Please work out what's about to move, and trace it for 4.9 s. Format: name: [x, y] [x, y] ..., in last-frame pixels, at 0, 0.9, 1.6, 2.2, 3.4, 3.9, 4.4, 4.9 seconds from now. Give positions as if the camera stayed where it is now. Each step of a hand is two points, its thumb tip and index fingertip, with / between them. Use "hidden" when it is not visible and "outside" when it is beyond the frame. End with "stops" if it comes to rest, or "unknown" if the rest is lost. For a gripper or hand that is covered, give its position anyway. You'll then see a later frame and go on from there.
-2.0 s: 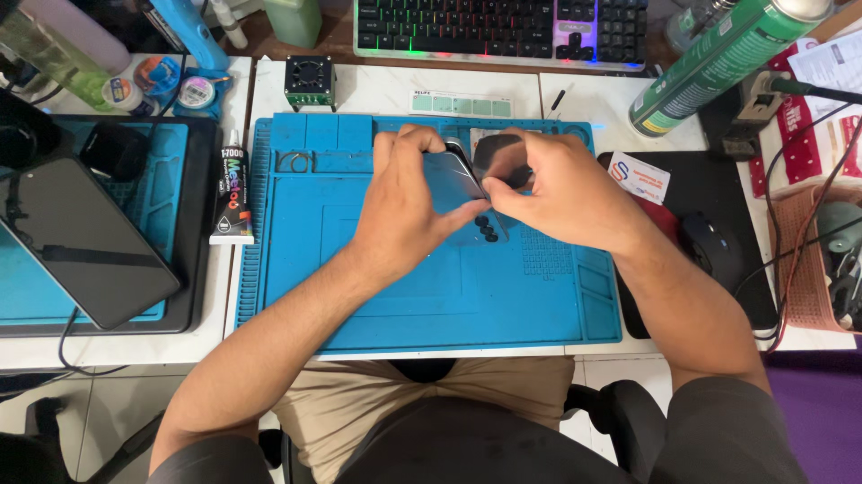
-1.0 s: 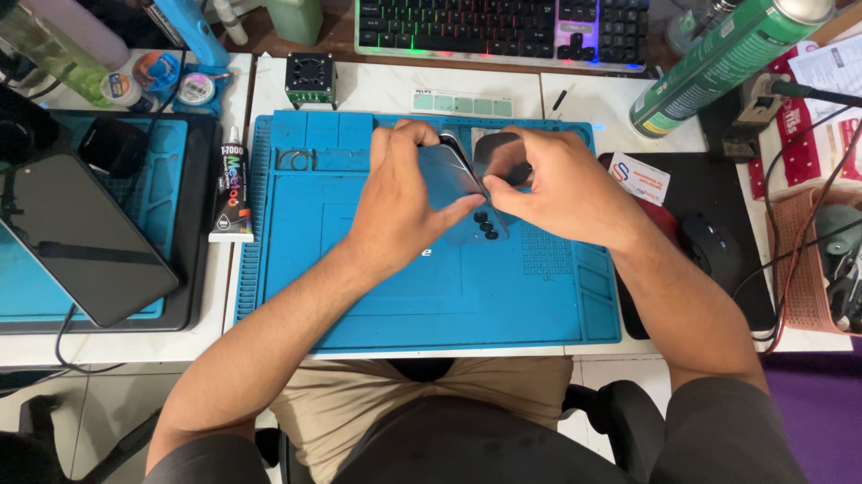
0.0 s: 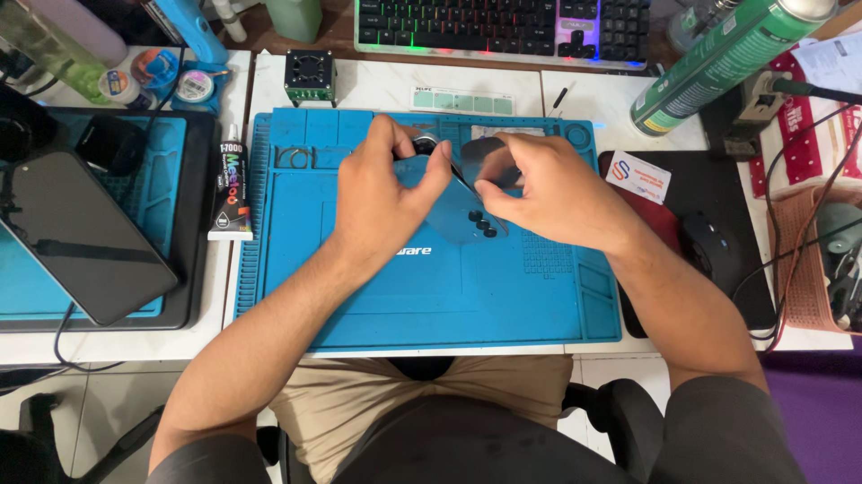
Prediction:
left hand: [446, 150]/[401, 157] [438, 160]/[405, 158] [440, 145]/[395, 164] [434, 140]/[390, 166] [436, 144]/[394, 165] [443, 143]/[404, 173] [429, 138]/[390, 174] [425, 136]/[387, 173]
right hand: [481, 192]/[477, 159] [478, 191]/[480, 154] [480, 198]/[488, 189] [483, 200]/[492, 193] [482, 199]/[495, 183] [471, 184]/[477, 145] [476, 196]/[469, 158] [480, 201]/[484, 187]

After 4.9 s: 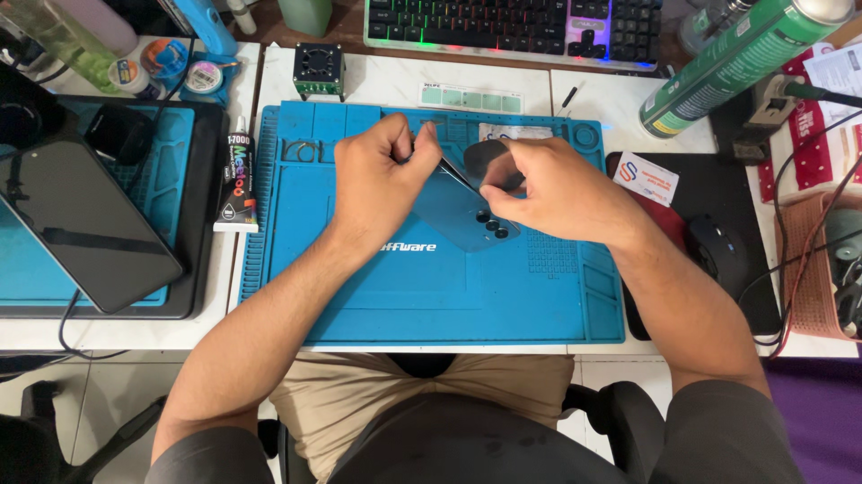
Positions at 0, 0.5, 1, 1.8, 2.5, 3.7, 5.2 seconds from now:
left hand: [431, 129]/[393, 165] [429, 127]/[394, 164] [428, 127]/[394, 163] [441, 141]/[401, 157] [437, 150]/[412, 146] [442, 157]/[419, 149] [438, 139]/[405, 148]
right hand: [486, 196]/[490, 181] [487, 197]/[495, 190] [489, 199]/[497, 191] [482, 192]/[495, 182] [477, 179]/[478, 157] [479, 183]/[493, 170] [486, 192]/[490, 172]

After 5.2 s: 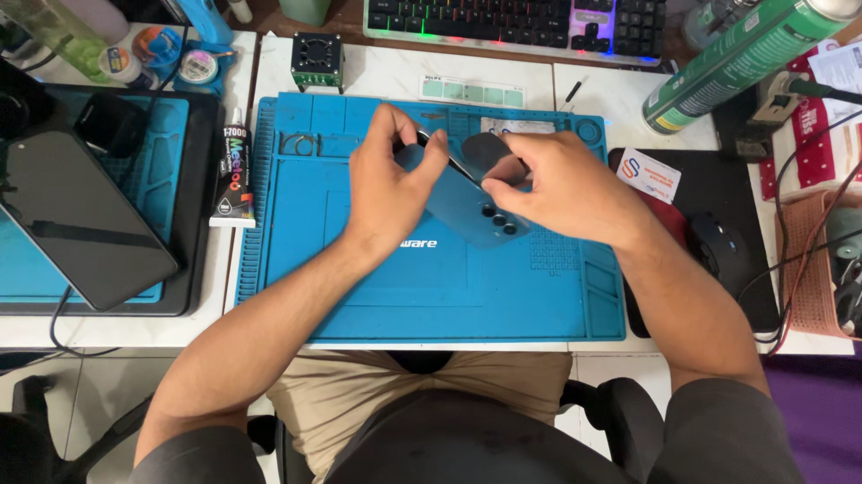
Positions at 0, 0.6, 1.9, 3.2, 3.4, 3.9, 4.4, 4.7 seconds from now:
blue smartphone: [459, 192] [471, 210] [464, 184] [464, 186] [467, 183] [463, 184] stops
thin metal pry card: [488, 156] [489, 159] [461, 140] stops
green aerosol spray can: [746, 56] [746, 56] [746, 56] [642, 209] [624, 235] [597, 246] [589, 249] [587, 251]
left hand: [443, 134]/[409, 143] [436, 159]/[449, 146] [449, 136]/[447, 111] [449, 138]/[453, 105] [450, 139]/[454, 104] [453, 138]/[457, 103] [458, 141]/[465, 107] [457, 142]/[464, 109]
right hand: [491, 189]/[494, 168] [491, 191]/[507, 175] [749, 39]/outside [635, 177]/[679, 83] [608, 203]/[626, 113] [569, 202]/[565, 129] [557, 197]/[561, 129] [553, 199]/[557, 132]

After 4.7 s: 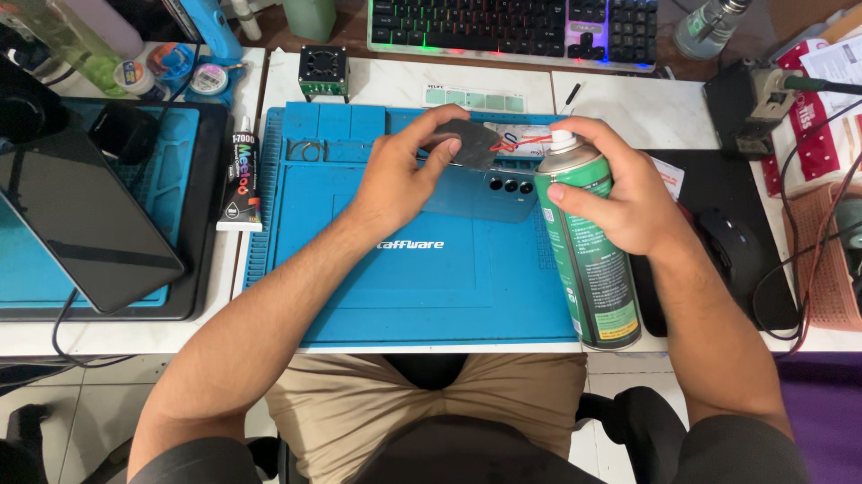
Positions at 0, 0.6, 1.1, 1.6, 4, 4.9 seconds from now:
thin metal pry card: [467, 142] [466, 144] [467, 145] [468, 146] [474, 142] [491, 139]
green aerosol spray can: [589, 245] [588, 245] [590, 246] [590, 246] [755, 56] [746, 61]
left hand: [459, 146]/[465, 115] [459, 148]/[465, 117] [457, 148]/[464, 117] [458, 150]/[464, 119] [455, 153]/[460, 125] [467, 173]/[470, 162]
right hand: [553, 196]/[554, 133] [553, 195]/[556, 135] [554, 192]/[558, 136] [554, 192]/[558, 137] [788, 31]/outside [501, 157]/[501, 142]

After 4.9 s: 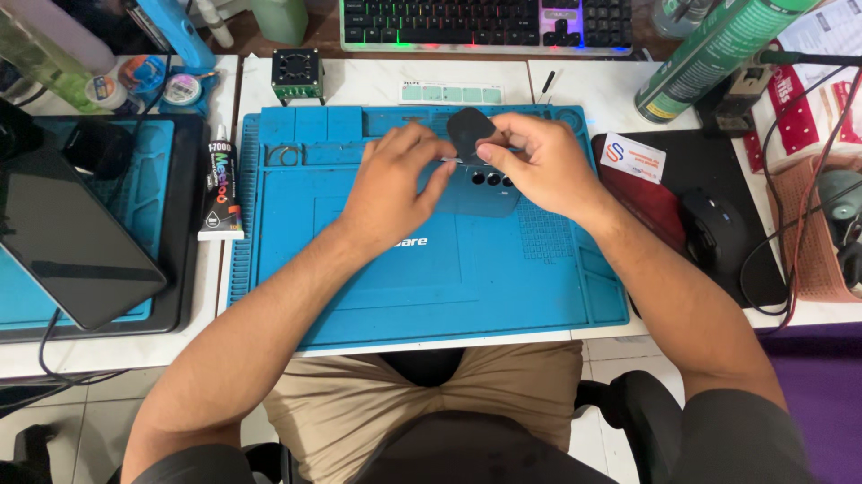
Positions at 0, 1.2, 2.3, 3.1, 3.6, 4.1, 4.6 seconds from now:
thin metal pry card: [471, 134] [481, 139] [494, 147] [504, 153] [485, 151] [495, 155] [505, 155]
left hand: [448, 171]/[450, 159] [450, 183]/[452, 169] [448, 189]/[454, 166] [452, 190]/[456, 165] [455, 193]/[456, 166] [460, 195]/[457, 168] [465, 209]/[459, 171]
right hand: [482, 152]/[482, 137] [493, 159]/[492, 135] [508, 163]/[506, 148] [515, 165]/[519, 152] [496, 172]/[495, 138] [498, 175]/[515, 165] [509, 176]/[523, 165]

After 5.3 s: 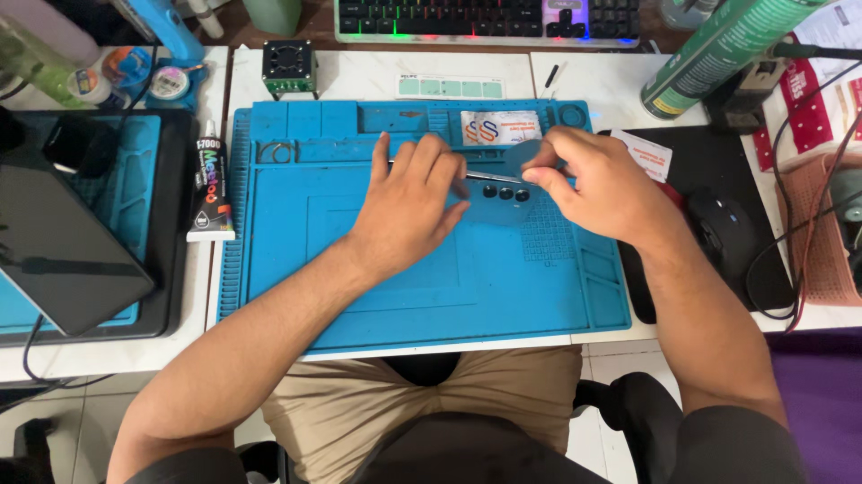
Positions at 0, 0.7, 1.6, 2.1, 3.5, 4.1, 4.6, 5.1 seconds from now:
thin metal pry card: [528, 159] [499, 158] [527, 156] [499, 160] [510, 163] [515, 167] [531, 169] [497, 165]
left hand: [459, 210]/[456, 172] [468, 216]/[469, 172] [467, 218]/[462, 172] [467, 219]/[462, 172] [468, 222]/[466, 177] stops
right hand: [530, 178]/[542, 168] [504, 179]/[519, 169] [530, 180]/[548, 170] [500, 179]/[513, 169] [507, 187]/[520, 176] [513, 190]/[534, 176] [533, 189]/[548, 174] [499, 182]/[513, 173]

